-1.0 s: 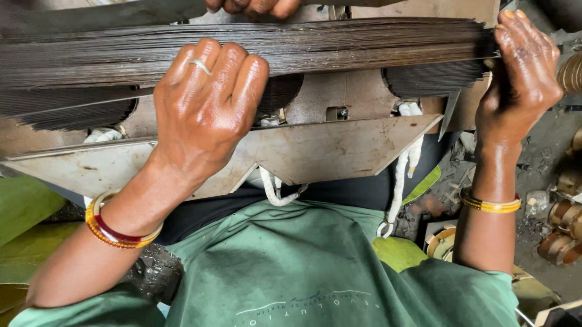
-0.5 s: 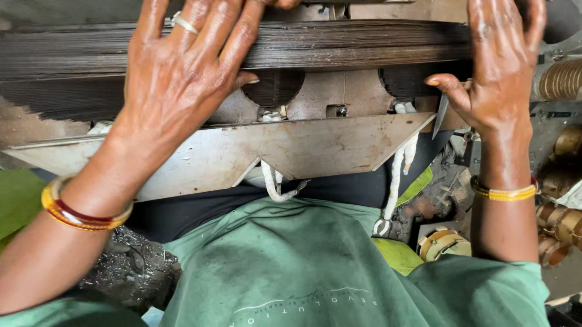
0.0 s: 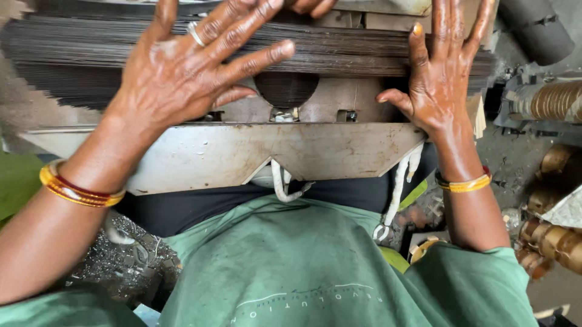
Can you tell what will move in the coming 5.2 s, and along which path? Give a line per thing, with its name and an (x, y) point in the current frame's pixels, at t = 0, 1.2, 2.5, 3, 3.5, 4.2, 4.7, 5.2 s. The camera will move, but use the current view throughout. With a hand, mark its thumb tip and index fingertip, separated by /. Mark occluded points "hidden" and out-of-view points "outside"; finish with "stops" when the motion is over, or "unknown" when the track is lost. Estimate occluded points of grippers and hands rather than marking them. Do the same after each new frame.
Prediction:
thin steel lamination strip: (268, 142) (264, 141) (228, 106) (226, 75) (229, 67) (224, 67) (269, 77) (300, 73)
left hand: (248, 93)/(278, 52) (255, 176)/(252, 122) outside outside outside outside (61, 86)/(7, 45) (266, 68)/(262, 67)
right hand: (373, 99)/(417, 24) (289, 170)/(298, 124) (327, 123)/(320, 122) (309, 89)/(323, 86) (302, 85)/(320, 78) (299, 79)/(315, 67) (340, 88)/(356, 75) (330, 80)/(345, 75)

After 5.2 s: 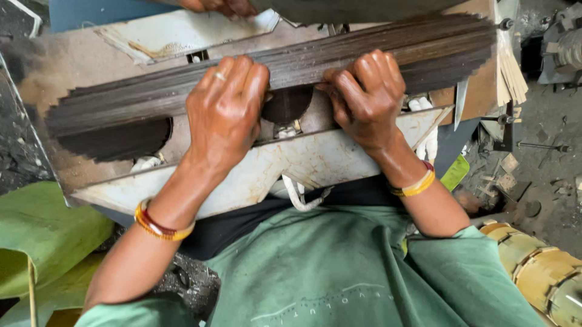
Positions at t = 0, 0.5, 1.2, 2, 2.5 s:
thin steel lamination strip: (291, 87) (274, 90) hidden hidden hidden
thin steel lamination strip: (280, 157) (280, 157) (280, 157) (280, 159) (307, 134)
left hand: (259, 91)/(254, 91) (201, 119)/(215, 47) (270, 150)/(273, 110) (244, 191)/(240, 178) (277, 135)/(303, 113)
right hand: (322, 86)/(334, 78) (335, 87)/(324, 38) (323, 141)/(330, 87) (306, 179)/(313, 151) (509, 86)/(499, 83)

